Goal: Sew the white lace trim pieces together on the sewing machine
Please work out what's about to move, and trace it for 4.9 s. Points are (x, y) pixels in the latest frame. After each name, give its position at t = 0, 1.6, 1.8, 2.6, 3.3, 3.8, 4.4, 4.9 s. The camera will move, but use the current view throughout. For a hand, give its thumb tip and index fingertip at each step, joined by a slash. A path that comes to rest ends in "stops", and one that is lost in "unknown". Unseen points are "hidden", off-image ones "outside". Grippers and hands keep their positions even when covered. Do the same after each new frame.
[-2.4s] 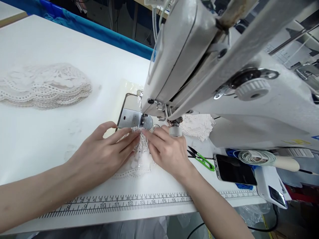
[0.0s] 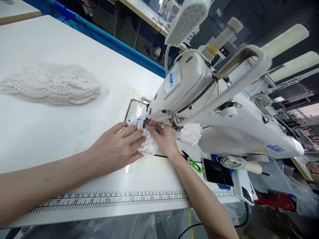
white lace trim piece: (147, 138) (140, 134) (142, 135) (145, 136) (144, 135) (143, 131) (147, 128) (143, 127)
right hand: (149, 125)/(149, 127) (151, 146)/(147, 151) (149, 147)/(146, 145) (153, 143)/(144, 143) (152, 145)/(143, 146) (155, 138)/(144, 137) (149, 131)/(146, 131) (150, 138)/(143, 139)

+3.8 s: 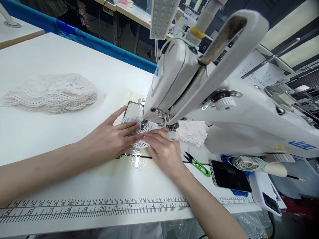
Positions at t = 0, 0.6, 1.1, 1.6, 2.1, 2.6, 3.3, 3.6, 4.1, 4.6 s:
white lace trim piece: (140, 133) (144, 130) (139, 129) (138, 125) (137, 121) (137, 118) (136, 115) (136, 114) (137, 116) (136, 150)
left hand: (131, 139)/(145, 137) (139, 132)/(138, 138) (129, 143)/(145, 143) (132, 143)/(143, 140) (133, 144)/(141, 139) (134, 142)/(141, 136) (136, 138)/(142, 131) (135, 138)/(142, 130) (133, 139)/(134, 128) (132, 138)/(142, 135)
right hand: (153, 140)/(141, 139) (146, 133)/(144, 133) (148, 140)/(141, 142) (148, 138)/(142, 138) (144, 140)/(142, 135) (145, 139)/(144, 133) (144, 137)/(144, 130) (144, 136)/(144, 129) (149, 135)/(145, 130) (147, 140)/(141, 136)

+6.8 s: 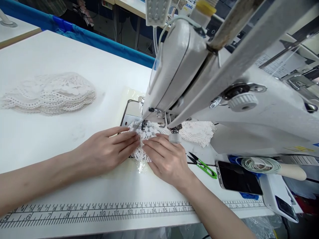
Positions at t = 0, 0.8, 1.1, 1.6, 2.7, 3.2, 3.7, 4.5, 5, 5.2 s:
white lace trim piece: (143, 140) (141, 134) (141, 130) (140, 125) (137, 114) (135, 112) (114, 163) (121, 157) (120, 160) (120, 161)
left hand: (128, 147)/(142, 144) (131, 145)/(140, 141) (134, 147)/(142, 142) (136, 147)/(141, 138) (137, 139)/(140, 128) (136, 138)/(135, 127) (128, 142)/(120, 144) (135, 145)/(132, 145) (125, 144)/(117, 155) (123, 142)/(118, 154)
right hand: (152, 150)/(143, 149) (148, 146)/(140, 145) (144, 147)/(140, 145) (143, 145)/(140, 141) (144, 139)/(143, 132) (151, 135)/(151, 136) (144, 142)/(143, 138) (141, 150)/(142, 142) (142, 150)/(142, 146) (142, 150)/(138, 148)

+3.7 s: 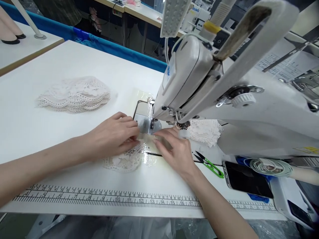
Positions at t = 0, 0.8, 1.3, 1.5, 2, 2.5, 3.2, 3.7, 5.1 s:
white lace trim piece: (128, 156) (133, 151) (134, 153) (133, 154) (134, 153) (135, 155) (135, 156) (130, 164) (149, 142)
left hand: (140, 138)/(132, 139) (147, 140)/(143, 141) (137, 140)/(131, 148) (135, 137)/(132, 148) (135, 139)/(135, 150) (135, 141)/(135, 153) (135, 144)/(147, 145) (139, 149)/(141, 153) (149, 142)/(153, 134)
right hand: (154, 139)/(152, 135) (151, 146)/(152, 138) (153, 145)/(152, 142) (153, 145)/(150, 143) (151, 148)/(149, 146) (150, 149)/(150, 148) (156, 153)/(148, 165) (154, 151)/(150, 156) (160, 139)/(154, 133)

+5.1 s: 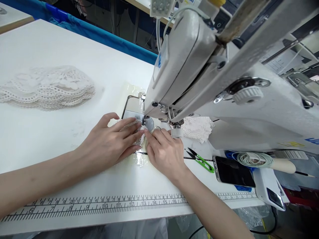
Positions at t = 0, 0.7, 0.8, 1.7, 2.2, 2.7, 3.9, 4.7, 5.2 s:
white lace trim piece: (140, 141) (142, 138) (142, 138) (137, 130) (139, 127) (134, 125) (132, 119) (132, 111) (132, 111)
left hand: (139, 141)/(144, 132) (139, 139)/(146, 131) (140, 140)/(147, 131) (127, 124)/(136, 129) unknown
right hand: (152, 137)/(146, 131) (153, 137)/(146, 129) (152, 137)/(146, 128) (148, 130)/(142, 129) (148, 128)/(144, 129) (149, 136)/(145, 141) (144, 140)/(143, 136) (146, 135)/(145, 129) (147, 133)/(146, 127)

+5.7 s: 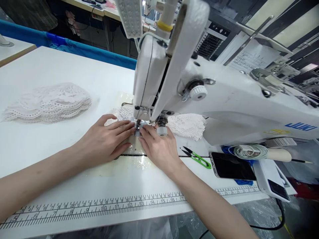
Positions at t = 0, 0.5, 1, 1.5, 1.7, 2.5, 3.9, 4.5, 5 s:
white lace trim piece: (126, 116) (130, 142) (135, 138) (140, 136) (140, 137) (146, 131) (147, 125) stops
left hand: (130, 140)/(139, 131) (124, 136)/(125, 134) (121, 133)/(135, 134) (123, 138)/(134, 138) (124, 138)/(135, 139) (125, 143)/(136, 142) (126, 133)/(134, 132) (128, 130)/(133, 127) (128, 129)/(134, 125)
right hand: (141, 135)/(141, 134) (136, 144)/(135, 143) (141, 142)/(135, 139) (139, 139)/(139, 130) (140, 139)/(140, 131) (141, 146)/(139, 144) (149, 138)/(139, 133) (153, 137)/(139, 135) (148, 135)/(141, 128)

